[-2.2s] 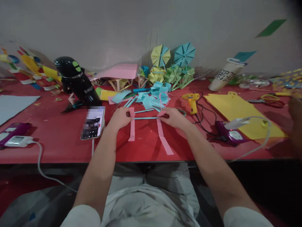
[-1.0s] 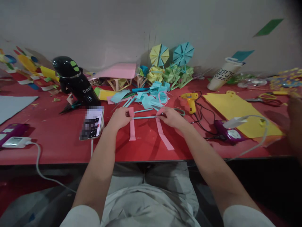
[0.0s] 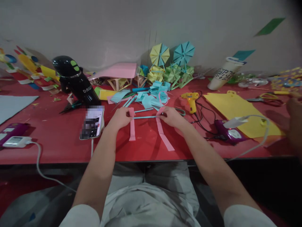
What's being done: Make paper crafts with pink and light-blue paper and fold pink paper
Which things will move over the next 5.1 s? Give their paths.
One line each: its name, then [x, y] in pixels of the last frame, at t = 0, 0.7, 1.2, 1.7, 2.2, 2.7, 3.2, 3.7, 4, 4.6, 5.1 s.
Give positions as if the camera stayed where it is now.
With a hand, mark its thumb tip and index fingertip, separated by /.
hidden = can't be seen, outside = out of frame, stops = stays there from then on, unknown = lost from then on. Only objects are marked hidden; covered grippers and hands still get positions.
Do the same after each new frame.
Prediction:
left hand: [131, 118]/[134, 116] [131, 118]/[134, 116] [132, 119]/[134, 118] [131, 118]/[134, 117] [131, 118]/[134, 117] [132, 118]/[134, 117] [131, 118]/[135, 116] [131, 118]/[135, 116] [131, 118]/[135, 115] [124, 117]/[132, 112] [127, 115]/[132, 115]

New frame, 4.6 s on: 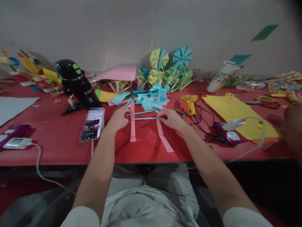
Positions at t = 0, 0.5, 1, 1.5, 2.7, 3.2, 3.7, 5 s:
light-blue rolled paper stick: hidden hidden [130, 101] [139, 88] [152, 125] [146, 122] [144, 123] [144, 123]
left hand: [124, 119]/[132, 114] [127, 117]/[133, 117] [126, 112]/[129, 109] [127, 102]/[130, 99] [138, 124]/[141, 124] [133, 122]/[136, 122] [125, 124]/[131, 123] [131, 135]/[134, 133]
right hand: [159, 117]/[158, 119] [160, 117]/[158, 118] [159, 117]/[158, 118] [159, 116]/[158, 117] [164, 113]/[164, 113] [199, 98]/[208, 97] [186, 111]/[191, 112] unknown

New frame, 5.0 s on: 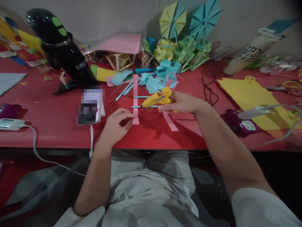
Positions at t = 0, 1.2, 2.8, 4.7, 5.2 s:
yellow hot glue gun: hidden [154, 104] [188, 105] [201, 82] [203, 82]

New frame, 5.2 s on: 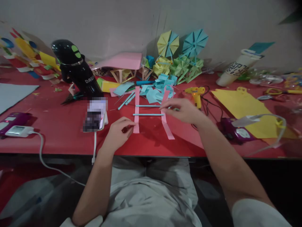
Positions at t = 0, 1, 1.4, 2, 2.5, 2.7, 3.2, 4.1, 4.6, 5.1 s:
light-blue rolled paper stick: [149, 115] [146, 115] [148, 121] [148, 121] [146, 121] [145, 121] [151, 122] stops
right hand: [165, 108]/[163, 109] [149, 116]/[147, 117] [151, 121]/[149, 122] [150, 121]/[148, 122] [148, 120]/[145, 121] [147, 120]/[145, 122] [158, 113]/[156, 115] [169, 121]/[168, 123] [170, 127]/[163, 121] [169, 124]/[160, 123]

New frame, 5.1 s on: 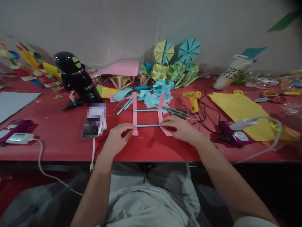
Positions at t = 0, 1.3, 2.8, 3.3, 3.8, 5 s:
left hand: [131, 132]/[135, 129] [132, 125]/[134, 123] [132, 127]/[136, 125] [133, 128]/[136, 126] [135, 128]/[139, 119] [133, 129]/[137, 126]
right hand: [167, 129]/[158, 128] [163, 123]/[164, 121] [164, 122]/[161, 122] [164, 124]/[160, 123] [163, 125]/[159, 126] [165, 126]/[159, 126]

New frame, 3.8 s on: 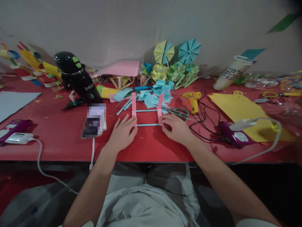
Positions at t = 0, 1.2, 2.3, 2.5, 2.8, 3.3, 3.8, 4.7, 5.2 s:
pink paper strip frame with blue crossbar: [147, 110] [147, 111] [147, 111] [147, 111] [146, 111] [147, 110] [147, 110] [147, 109] [153, 100]
light-blue rolled paper stick: [148, 125] [148, 125] [147, 125] [147, 125] [147, 125] [147, 125] [147, 125] [147, 124] [150, 112]
left hand: [135, 128]/[139, 119] [133, 129]/[137, 127] [129, 131]/[136, 128] [129, 130]/[136, 128] [128, 130]/[136, 128] [129, 127]/[131, 120] [127, 120]/[125, 111] [132, 99]/[134, 99] [121, 93]/[126, 92]
right hand: [163, 126]/[159, 126] [165, 127]/[159, 127] [166, 125]/[159, 126] [166, 125]/[159, 127] [166, 125]/[160, 127] [168, 121]/[165, 114] [166, 117]/[166, 111] [160, 110]/[159, 102] [168, 100]/[168, 95]

